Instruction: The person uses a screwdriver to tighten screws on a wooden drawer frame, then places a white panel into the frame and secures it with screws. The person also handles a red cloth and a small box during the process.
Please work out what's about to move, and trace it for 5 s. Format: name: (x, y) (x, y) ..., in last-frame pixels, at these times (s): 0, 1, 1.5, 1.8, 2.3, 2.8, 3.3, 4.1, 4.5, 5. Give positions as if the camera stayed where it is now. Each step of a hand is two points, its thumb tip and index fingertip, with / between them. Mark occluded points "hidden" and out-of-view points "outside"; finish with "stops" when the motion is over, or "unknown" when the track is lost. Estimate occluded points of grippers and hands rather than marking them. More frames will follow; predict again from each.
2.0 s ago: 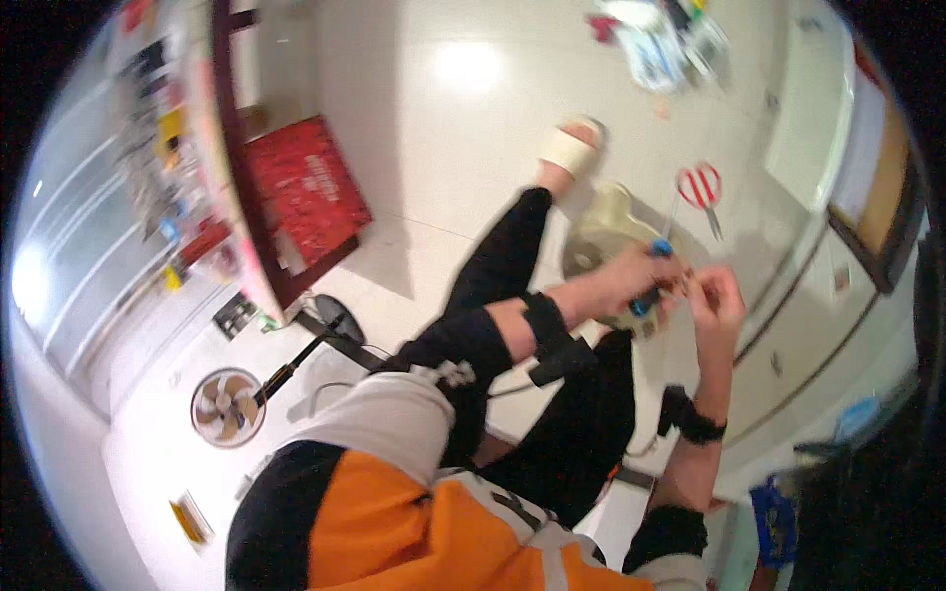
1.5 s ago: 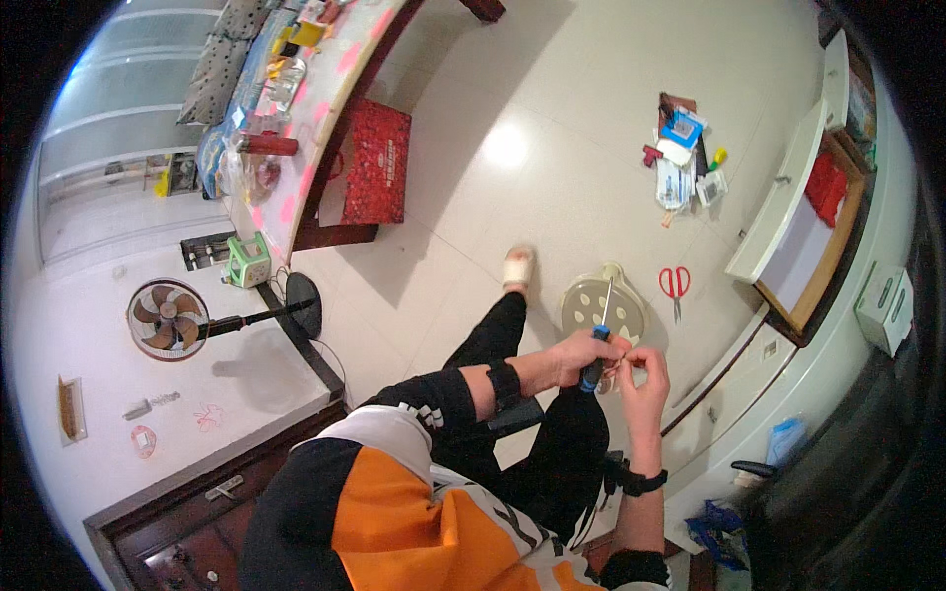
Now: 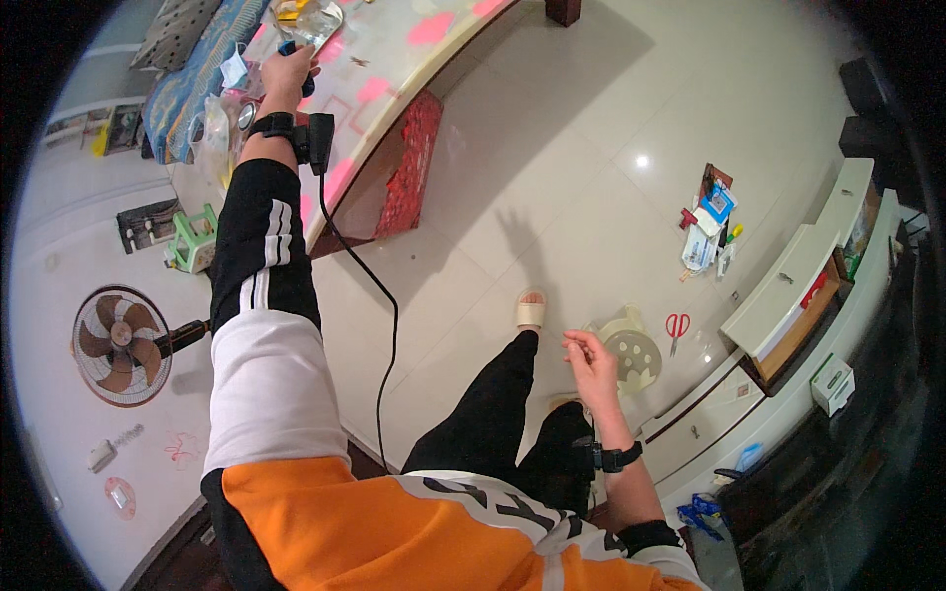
blue and black screwdriver: (293, 59) (659, 392) (700, 367) (707, 319) (734, 287) (784, 285) (785, 297) (784, 318) (805, 358) (778, 317)
red-handled scissors: (676, 331) (676, 331) (676, 331) (676, 331) (676, 331) (663, 317) (672, 309) (776, 312) (810, 337) (775, 311)
left hand: (313, 45)/(309, 53) (660, 374)/(653, 384) (698, 349)/(695, 360) (707, 306)/(703, 314) (729, 276)/(727, 285) (774, 258)/(772, 266) (779, 260)/(776, 265) (790, 275)/(788, 279) (817, 323)/(815, 325) (795, 306)/(790, 298)
right hand: (572, 345)/(567, 334) (653, 436)/(645, 431) (696, 409)/(687, 405) (671, 374)/(666, 374) (639, 355)/(639, 347) (666, 314)/(673, 311) (670, 313)/(674, 312) (779, 296)/(781, 289) (811, 322)/(811, 312) (771, 299)/(766, 301)

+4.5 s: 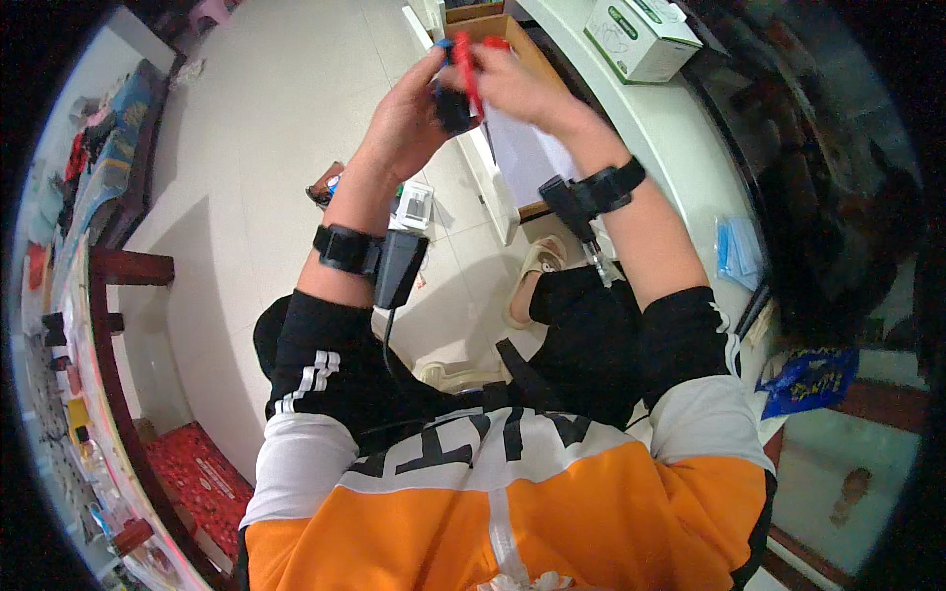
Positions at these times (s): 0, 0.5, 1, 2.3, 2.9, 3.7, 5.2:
blue and black screwdriver: (449, 95) (497, 144) (504, 169) stops
red-handled scissors: (469, 74) (504, 142) (499, 149) (684, 146) (714, 158) stops
wooden drawer with white front: (517, 140) (517, 140) (517, 140) (517, 140) (517, 140) (528, 128) (507, 164)
left hand: (425, 58)/(462, 60) (441, 107)/(450, 113) (436, 110)/(443, 112) (461, 103)/(471, 101) (430, 140)/(437, 144) (472, 177)/(480, 190) (474, 202)/(487, 215)
right hand: (442, 73)/(443, 70) (493, 143)/(496, 153) (491, 150)/(488, 148) (656, 160)/(667, 158) (511, 168)/(508, 163) (571, 119)/(587, 111) (592, 143)/(620, 144)

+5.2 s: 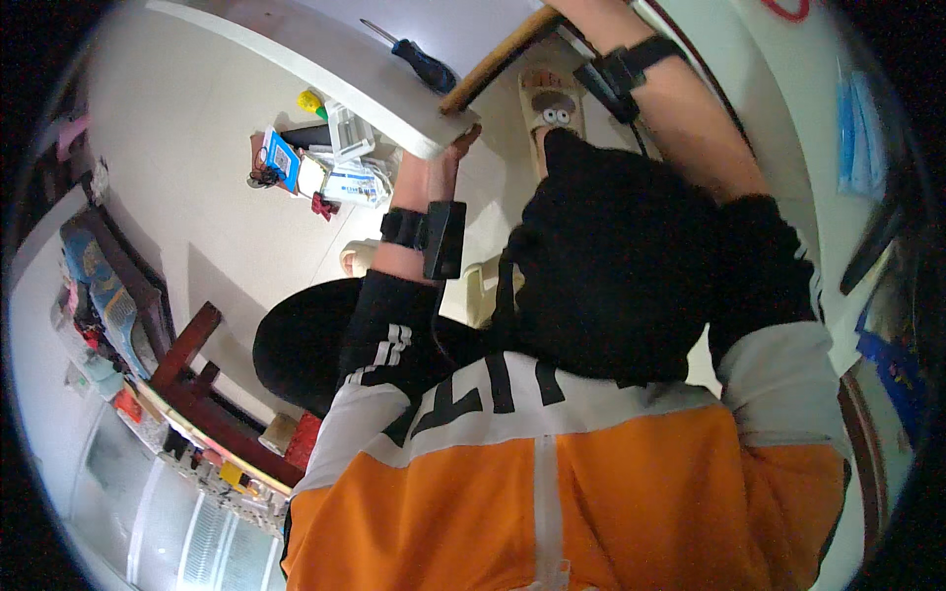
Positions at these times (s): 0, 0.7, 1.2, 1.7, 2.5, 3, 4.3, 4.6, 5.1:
wooden drawer with white front: (414, 37) (424, 33) outside outside (421, 13) outside outside outside outside
left hand: (413, 89)/(439, 89) (418, 107)/(422, 99) (429, 111)/(420, 97) (386, 109)/(432, 109) (464, 150)/(345, 101) (470, 126)/(336, 91) (393, 109)/(381, 90) (381, 68)/(383, 100) (386, 55)/(385, 92)

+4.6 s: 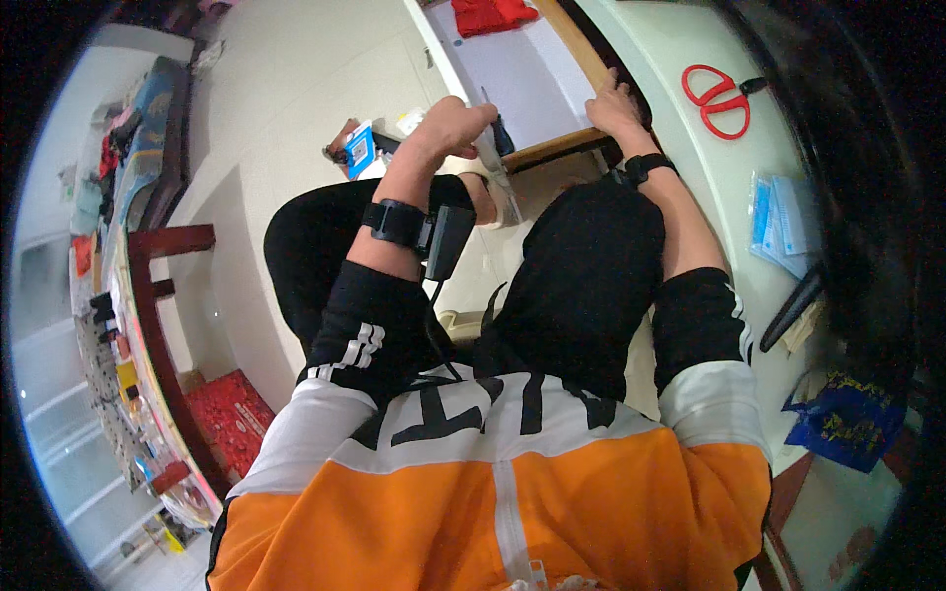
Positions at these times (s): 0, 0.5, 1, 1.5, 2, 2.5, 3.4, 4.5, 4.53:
wooden drawer with white front: (525, 77) (524, 65) (526, 69) (535, 94) (536, 87) (526, 76) (529, 86) (545, 81) (546, 81)
left hand: (492, 114)/(478, 135) (500, 108)/(481, 133) (493, 115)/(482, 132) (482, 111)/(476, 132) (478, 102)/(475, 117) (480, 120)/(462, 112) (468, 144)/(468, 100) (481, 142)/(480, 96) (482, 142)/(482, 95)
right hand: (595, 101)/(619, 69) (607, 103)/(623, 72) (604, 108)/(626, 74) (598, 108)/(626, 72) (594, 106)/(631, 74) (591, 110)/(625, 75) (593, 112)/(623, 77) (520, 145)/(502, 130) (520, 145)/(501, 130)

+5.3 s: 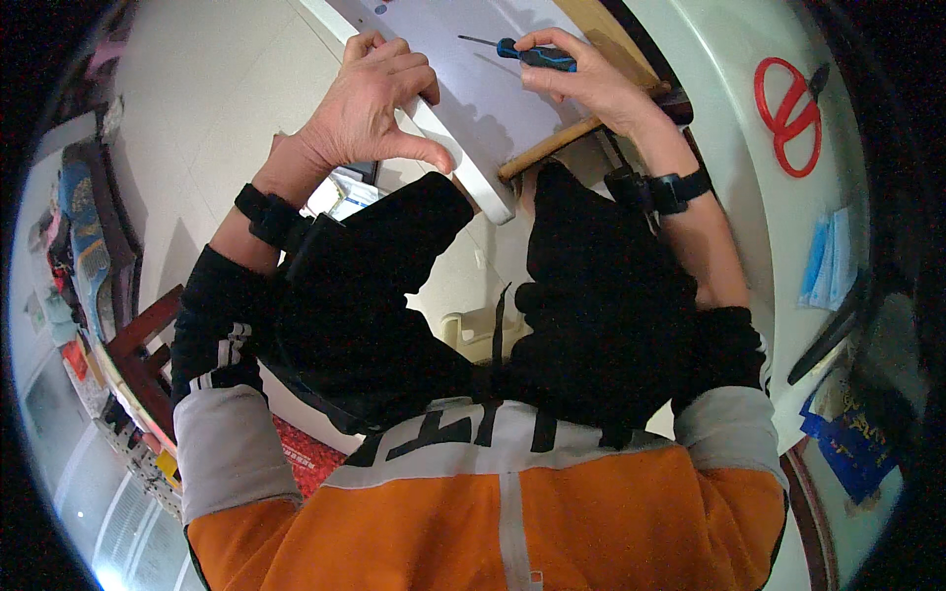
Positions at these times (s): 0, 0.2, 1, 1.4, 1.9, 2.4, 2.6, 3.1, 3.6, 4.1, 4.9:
blue and black screwdriver: (529, 55) (530, 38) (410, 34) (422, 62) (426, 66) (466, 96) (463, 93) (478, 93) stops
wooden drawer with white front: (510, 81) (503, 82) (473, 64) (484, 62) (496, 61) (499, 120) (494, 116) (473, 102) stops
right hand: (527, 70)/(518, 53) (528, 73)/(514, 41) (500, 30)/(497, 19) (472, 71)/(483, 61) (437, 80)/(442, 81) (437, 77)/(446, 84) (422, 82)/(435, 84) (441, 94)/(454, 104) (437, 101)/(455, 95) (444, 107)/(458, 103) (455, 111)/(467, 107)

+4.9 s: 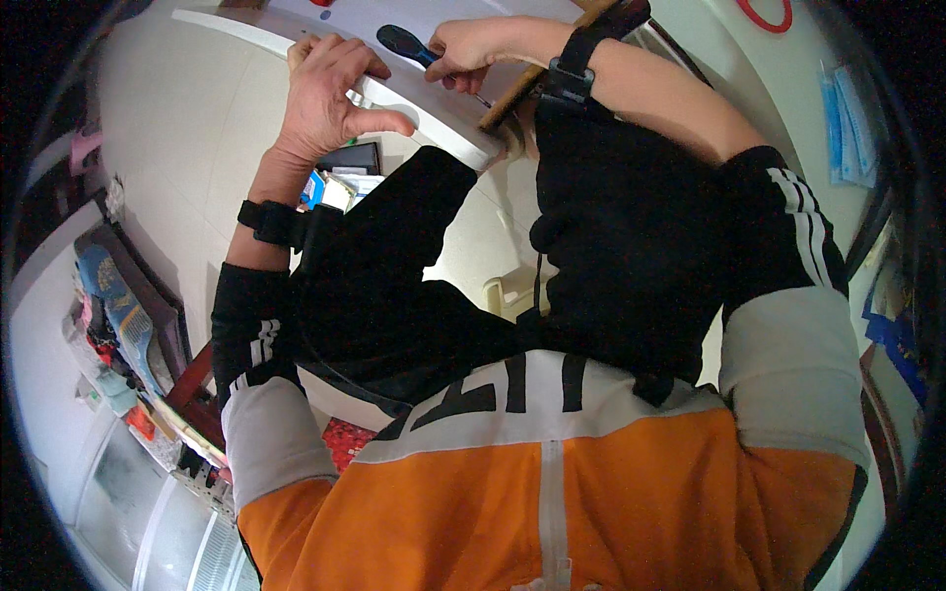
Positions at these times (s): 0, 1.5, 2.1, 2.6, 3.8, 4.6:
blue and black screwdriver: (421, 55) outside (448, 53) stops
wooden drawer with white front: (429, 66) (417, 26) (410, 14) stops
left hand: (410, 139)/(377, 73) (416, 151)/(376, 80) (427, 160)/(389, 80) stops
right hand: (426, 80)/(439, 73) (435, 10)/(457, 27) (441, 66)/(449, 48) (445, 68)/(461, 50) stops

